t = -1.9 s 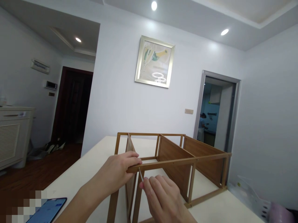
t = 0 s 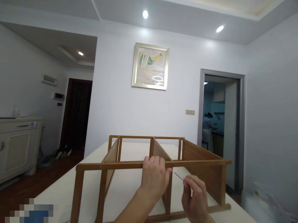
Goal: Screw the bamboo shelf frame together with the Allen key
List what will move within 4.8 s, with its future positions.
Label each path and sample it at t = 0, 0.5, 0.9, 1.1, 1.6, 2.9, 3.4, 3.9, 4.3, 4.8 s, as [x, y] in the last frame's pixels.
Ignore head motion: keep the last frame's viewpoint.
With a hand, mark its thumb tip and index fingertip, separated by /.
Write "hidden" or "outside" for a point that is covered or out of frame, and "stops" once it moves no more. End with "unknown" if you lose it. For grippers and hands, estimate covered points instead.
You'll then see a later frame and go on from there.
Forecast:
left hand: [168, 167]/[165, 167] [168, 171]/[160, 170] [168, 171]/[161, 173] [169, 171]/[161, 174] [169, 171]/[164, 163] [169, 171]/[170, 163] stops
right hand: [186, 180]/[182, 177] [183, 182]/[182, 187] [189, 184]/[186, 181] [188, 184]/[185, 180] [186, 184]/[182, 180] [185, 189]/[178, 180] [186, 187]/[181, 180] [187, 188]/[182, 179] [183, 190]/[180, 184] [187, 194]/[178, 183]

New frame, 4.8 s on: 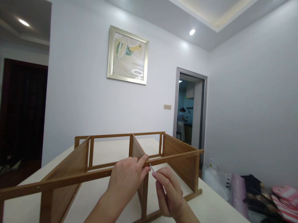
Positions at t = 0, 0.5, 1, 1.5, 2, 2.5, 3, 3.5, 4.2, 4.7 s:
left hand: [145, 165]/[146, 156] [145, 167]/[149, 155] [145, 167]/[148, 156] [146, 166]/[148, 156] [146, 166]/[148, 156] [146, 167]/[148, 156] [146, 166]/[146, 154] [138, 163]/[148, 150] [139, 162]/[144, 148] [140, 160]/[145, 149]
right hand: [161, 183]/[153, 175] [162, 181]/[154, 172] [160, 181]/[154, 172] [155, 176]/[153, 174] [157, 174]/[154, 168] [160, 177]/[153, 170] [159, 174]/[153, 169] [158, 174]/[158, 174] stops

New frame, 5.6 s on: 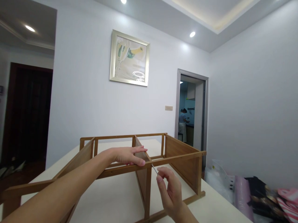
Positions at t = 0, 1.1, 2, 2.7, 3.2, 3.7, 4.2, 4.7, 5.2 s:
right hand: [160, 177]/[157, 177] [162, 182]/[154, 173] [157, 172]/[158, 180] [162, 179]/[155, 171] [163, 175]/[155, 168] [163, 174]/[155, 168] [162, 172]/[154, 168] [160, 170]/[159, 170] [157, 174]/[159, 185]

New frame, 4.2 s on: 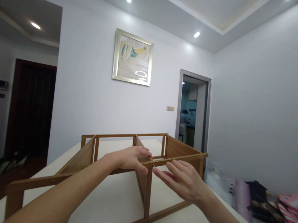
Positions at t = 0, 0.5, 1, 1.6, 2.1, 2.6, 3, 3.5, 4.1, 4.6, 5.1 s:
silver Allen key: [154, 167] [156, 169] [156, 169] [157, 170] [155, 168] [155, 167] [155, 167] [155, 168] [167, 172] [158, 164] [157, 168]
left hand: [146, 174]/[152, 157] [146, 173]/[152, 157] [146, 173]/[152, 156] [146, 174]/[154, 157] [147, 175]/[154, 159] [146, 174]/[154, 159] [146, 174]/[154, 160] [145, 173]/[154, 159] [144, 168]/[150, 157] [147, 168]/[146, 161] [149, 166]/[146, 163]
right hand: [164, 173]/[155, 168] [162, 171]/[161, 170] [159, 174]/[161, 186] [162, 179]/[159, 176] [163, 179]/[156, 175] [164, 180]/[157, 176] [160, 179]/[157, 175] [163, 181]/[154, 174] [173, 169]/[169, 165] [162, 169]/[157, 165] [164, 169]/[156, 168]

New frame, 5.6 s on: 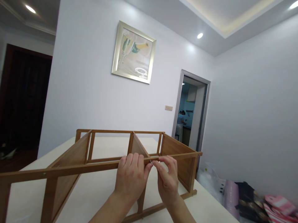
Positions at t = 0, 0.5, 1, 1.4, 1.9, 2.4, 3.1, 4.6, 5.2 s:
silver Allen key: [152, 162] [154, 161] [155, 158] [157, 158] [155, 159] [156, 159] [155, 159] [153, 161] [52, 165]
left hand: [148, 161]/[142, 162] [149, 162]/[143, 163] [149, 162]/[144, 164] [151, 162]/[144, 164] [150, 161]/[145, 165] [147, 163]/[144, 160] [139, 161]/[133, 166] [84, 163]/[88, 153] [44, 177]/[49, 166]
right hand: [160, 165]/[152, 162] [160, 164]/[152, 162] [159, 162]/[151, 160] [154, 159]/[154, 150] [156, 155]/[158, 152] [159, 157]/[158, 151] [161, 157]/[158, 150] [161, 161]/[153, 159] [75, 167]/[46, 165]

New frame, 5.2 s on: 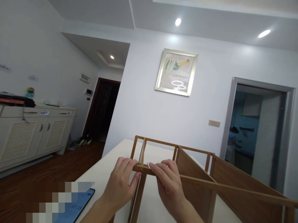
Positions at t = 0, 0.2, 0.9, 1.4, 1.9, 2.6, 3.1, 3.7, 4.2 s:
silver Allen key: [149, 165] [143, 170] [142, 172] [141, 172] [140, 173] [141, 172] [141, 173] [143, 173] [144, 176]
left hand: [136, 170]/[139, 163] [137, 171]/[140, 164] [138, 170]/[138, 163] [138, 170]/[138, 163] [137, 170]/[138, 163] [139, 171]/[139, 163] [140, 171]/[139, 164] [138, 172]/[140, 165] [141, 175]/[140, 165]
right hand: [158, 170]/[149, 164] [153, 173]/[143, 168] [151, 175]/[143, 171] [151, 175]/[142, 171] [150, 175]/[140, 171] [152, 173]/[141, 174] [151, 171]/[140, 173] [152, 169]/[145, 173] [154, 178]/[147, 177]

